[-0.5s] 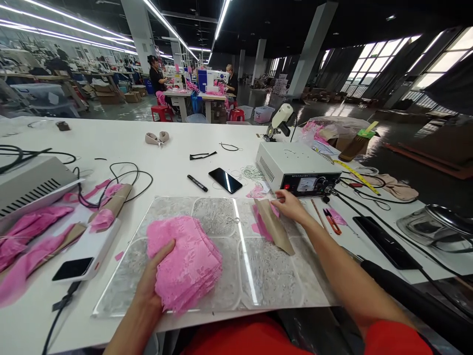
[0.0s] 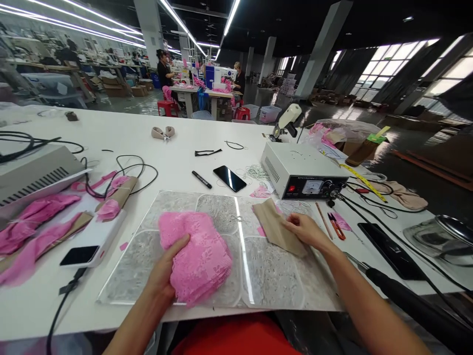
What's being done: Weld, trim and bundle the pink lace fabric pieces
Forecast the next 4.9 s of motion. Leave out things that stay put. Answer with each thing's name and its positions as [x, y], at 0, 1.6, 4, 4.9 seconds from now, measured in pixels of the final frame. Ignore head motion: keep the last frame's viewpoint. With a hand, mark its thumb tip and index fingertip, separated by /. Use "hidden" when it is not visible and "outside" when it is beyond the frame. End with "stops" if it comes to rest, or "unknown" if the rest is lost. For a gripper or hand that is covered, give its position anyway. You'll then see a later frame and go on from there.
stack of pink lace pieces: [195, 255] [194, 271] [213, 271] [186, 284]
brown and white paper pattern: [278, 228] [197, 263] [190, 268] [192, 277]
left hand: [192, 240]/[195, 239] [196, 249]/[203, 239] [199, 265]/[204, 256] [203, 267]/[211, 257]
right hand: [283, 222]/[289, 227] [193, 261]/[180, 246] [235, 229]/[236, 232] [204, 312]/[179, 304]

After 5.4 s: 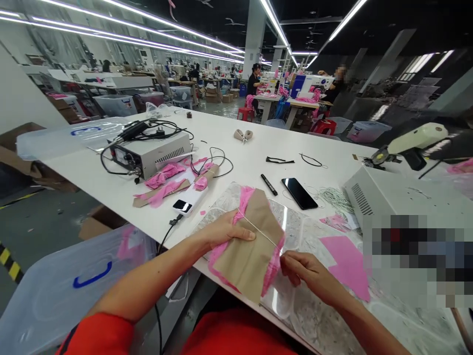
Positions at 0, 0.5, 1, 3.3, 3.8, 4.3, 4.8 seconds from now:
stack of pink lace pieces: [245, 247] [258, 262] [262, 248] [134, 205] [133, 199] hidden hidden
brown and white paper pattern: [250, 247] [265, 264] [268, 249] [132, 200] [132, 196] hidden hidden
thin plain pink fabric piece: [347, 264] [347, 264] [347, 264] [347, 264] [347, 264] [347, 264] [348, 253]
left hand: [256, 238]/[260, 224] [270, 255]/[273, 235] [257, 241]/[257, 225] [112, 215]/[121, 194] [106, 212]/[114, 192] unknown
right hand: [280, 258]/[282, 276] [271, 245]/[260, 243] [280, 238]/[273, 238] unknown

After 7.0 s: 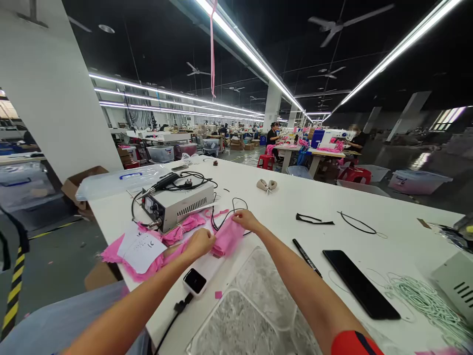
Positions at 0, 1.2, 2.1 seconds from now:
left hand: [214, 239]/[210, 243] [232, 229]/[229, 230] [231, 229]/[230, 224]

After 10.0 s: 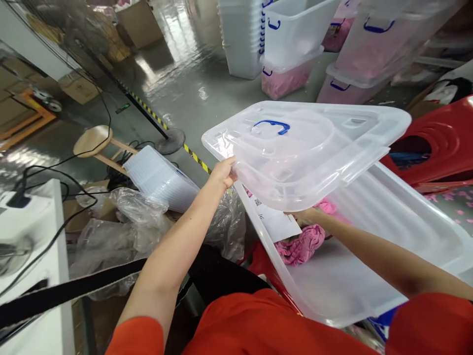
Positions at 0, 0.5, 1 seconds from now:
clear bin lid with blue handle: [299, 150] [291, 157] [307, 206]
crumpled pink fabric bundle with paper label: [299, 237] [304, 235] [312, 233]
left hand: [239, 157]/[237, 157] [244, 167]/[241, 168] [274, 228]/[264, 220]

